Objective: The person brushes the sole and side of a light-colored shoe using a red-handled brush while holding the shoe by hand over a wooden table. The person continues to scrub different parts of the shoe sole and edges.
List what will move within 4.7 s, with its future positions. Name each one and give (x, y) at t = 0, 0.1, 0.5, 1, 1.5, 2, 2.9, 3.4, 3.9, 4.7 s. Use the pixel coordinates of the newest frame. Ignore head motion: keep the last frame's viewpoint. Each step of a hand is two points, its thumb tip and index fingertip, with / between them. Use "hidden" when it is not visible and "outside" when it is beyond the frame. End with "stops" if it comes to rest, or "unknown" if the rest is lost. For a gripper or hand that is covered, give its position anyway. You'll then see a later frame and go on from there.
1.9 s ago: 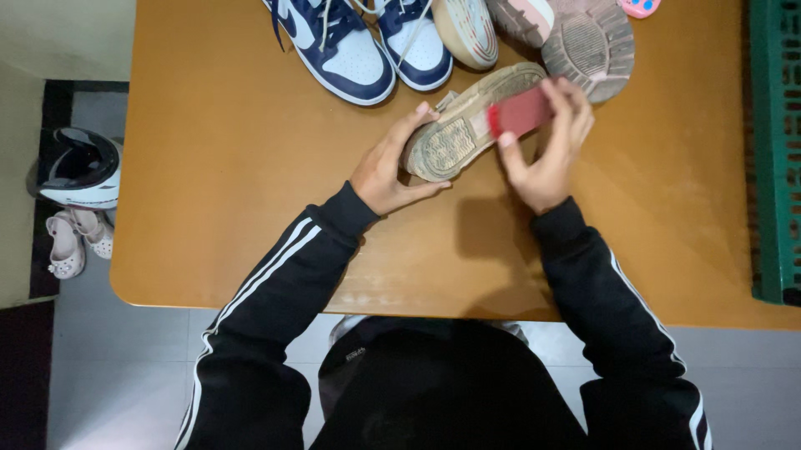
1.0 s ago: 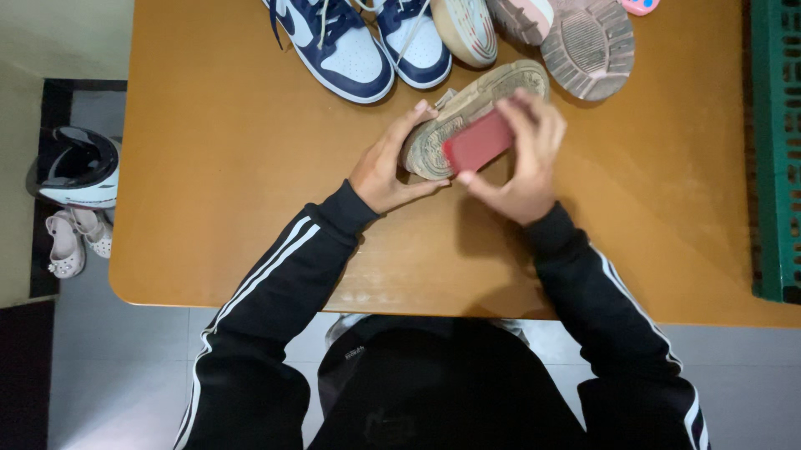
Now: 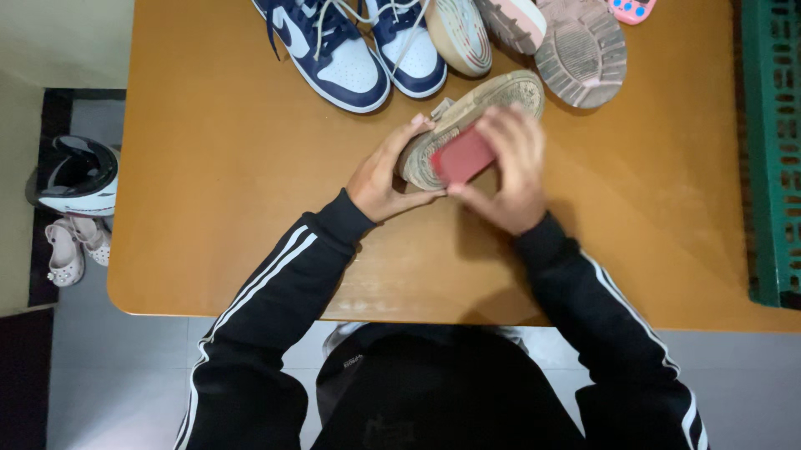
red scrub brush: (473, 151) (509, 121) (462, 156) (543, 98) (447, 173) (484, 140) (449, 173) (524, 113) (464, 160) (467, 159)
right hand: (447, 187)/(484, 125) (479, 144)/(529, 93) (445, 194)/(473, 131) (519, 115)/(565, 79) (430, 217)/(451, 154) (462, 174)/(498, 115) (435, 217)/(454, 153) (497, 137)/(539, 87) (443, 202)/(470, 138) (452, 196)/(463, 142)

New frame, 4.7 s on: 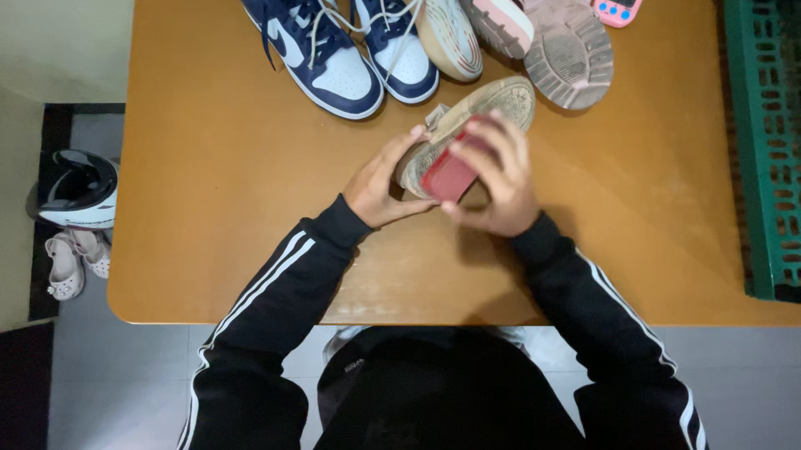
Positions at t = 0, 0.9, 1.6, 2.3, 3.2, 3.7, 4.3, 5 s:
beige strap shoe: (467, 136) (475, 139) (476, 157) (480, 156) (483, 154) stops
red scrub brush: (459, 164) (457, 182) (501, 138) (566, 103) (565, 105) (564, 107) (555, 111) (549, 115)
left hand: (435, 206)/(418, 126) (428, 215)/(417, 128) (434, 232)/(432, 134) (435, 232)/(436, 137) (432, 227)/(441, 146) (430, 224)/(448, 158) (427, 225)/(456, 172) (427, 226)/(457, 172)
right hand: (446, 200)/(455, 147) (427, 220)/(448, 177) (464, 168)/(493, 127) (530, 118)/(562, 92) (531, 122)/(561, 94) (529, 123)/(559, 96) (518, 130)/(550, 102) (512, 135)/(543, 104)

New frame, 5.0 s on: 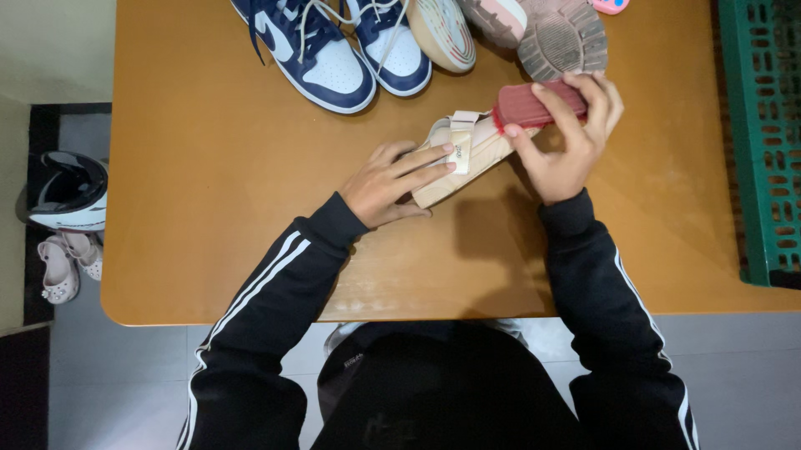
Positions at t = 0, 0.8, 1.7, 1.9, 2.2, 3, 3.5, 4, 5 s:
red scrub brush: (542, 105) (518, 119) (523, 117) (489, 141) (449, 183) (539, 104) (553, 98) (484, 144) (498, 131)
left hand: (422, 219)/(451, 165) (423, 220)/(450, 164) (426, 219)/(436, 148) (427, 219)/(432, 145) (426, 217)/(428, 142) (425, 217)/(440, 145) (425, 217)/(445, 157) (426, 217)/(434, 150) (427, 218)/(438, 140)
right hand: (506, 126)/(536, 94) (483, 150)/(510, 111) (484, 151)/(519, 110) (455, 184)/(484, 138) (432, 232)/(437, 189) (504, 133)/(537, 97) (523, 117)/(553, 89) (457, 193)/(478, 144) (466, 169)/(492, 128)

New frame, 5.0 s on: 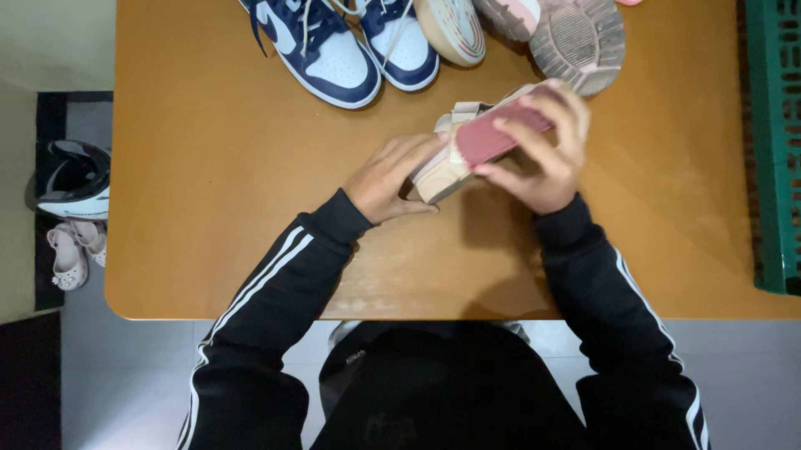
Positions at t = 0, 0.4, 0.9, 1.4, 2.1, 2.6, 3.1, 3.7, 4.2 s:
beige strap shoe: (483, 140) (484, 140) (482, 141) (485, 141) (495, 145) (501, 139) (494, 139) (489, 132) (474, 119)
red scrub brush: (507, 126) (563, 93) (511, 127) (429, 198) (486, 139) (437, 193) (448, 203) (475, 155) (531, 102)
left hand: (431, 215)/(444, 135) (429, 217)/(448, 148) (431, 212)/(432, 115) (427, 196)/(432, 123) (428, 213)/(426, 125) (429, 196)/(440, 135) (422, 201)/(450, 155) (428, 206)/(433, 133) (429, 181)/(420, 108)
right hand: (472, 165)/(500, 123) (530, 117)/(563, 85) (474, 169)/(506, 129) (415, 241)/(417, 206) (455, 177)/(481, 139) (418, 229)/(430, 195) (433, 230)/(437, 193) (457, 182)/(474, 139) (523, 111)/(537, 81)

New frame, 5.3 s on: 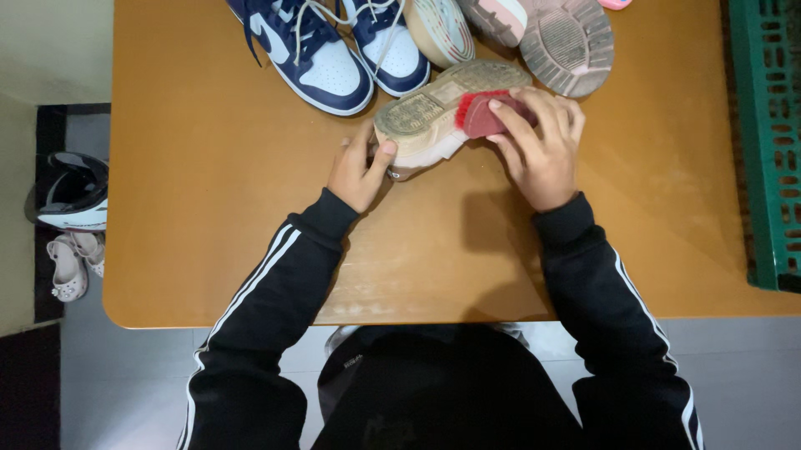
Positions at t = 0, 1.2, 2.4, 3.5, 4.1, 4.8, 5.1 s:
red scrub brush: (497, 114) (509, 110) (508, 109) (533, 88) (480, 128) (525, 91) (456, 148)
left hand: (392, 144)/(386, 118) (390, 140)/(383, 121) (366, 118)/(393, 130) (397, 140)/(392, 120) (418, 168)/(403, 135) (416, 163)/(403, 137) (414, 162)/(402, 135)
right hand: (489, 138)/(497, 104) (504, 133)/(510, 96) (507, 130)/(509, 94) (526, 112)/(548, 69) (474, 152)/(478, 120) (517, 119)/(527, 86) (452, 172)/(446, 147)

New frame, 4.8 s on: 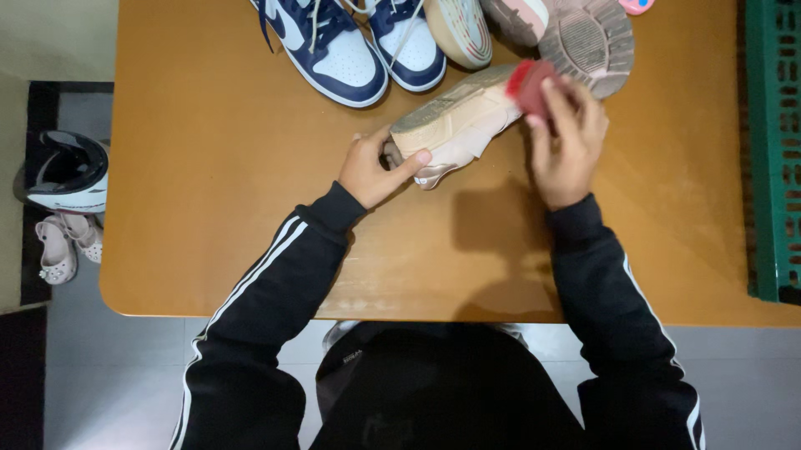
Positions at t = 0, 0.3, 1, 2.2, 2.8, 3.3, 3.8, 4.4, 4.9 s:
red scrub brush: (541, 91) (470, 145) (553, 98) (503, 125) (554, 96) (502, 126) (560, 97) (500, 124) (546, 90)
right hand: (531, 119)/(544, 86) (464, 169)/(461, 144) (540, 114)/(562, 81) (491, 148)/(503, 115) (543, 113)/(562, 86) (489, 147)/(499, 116) (549, 112)/(568, 84) (489, 148)/(496, 121) (541, 116)/(549, 87)

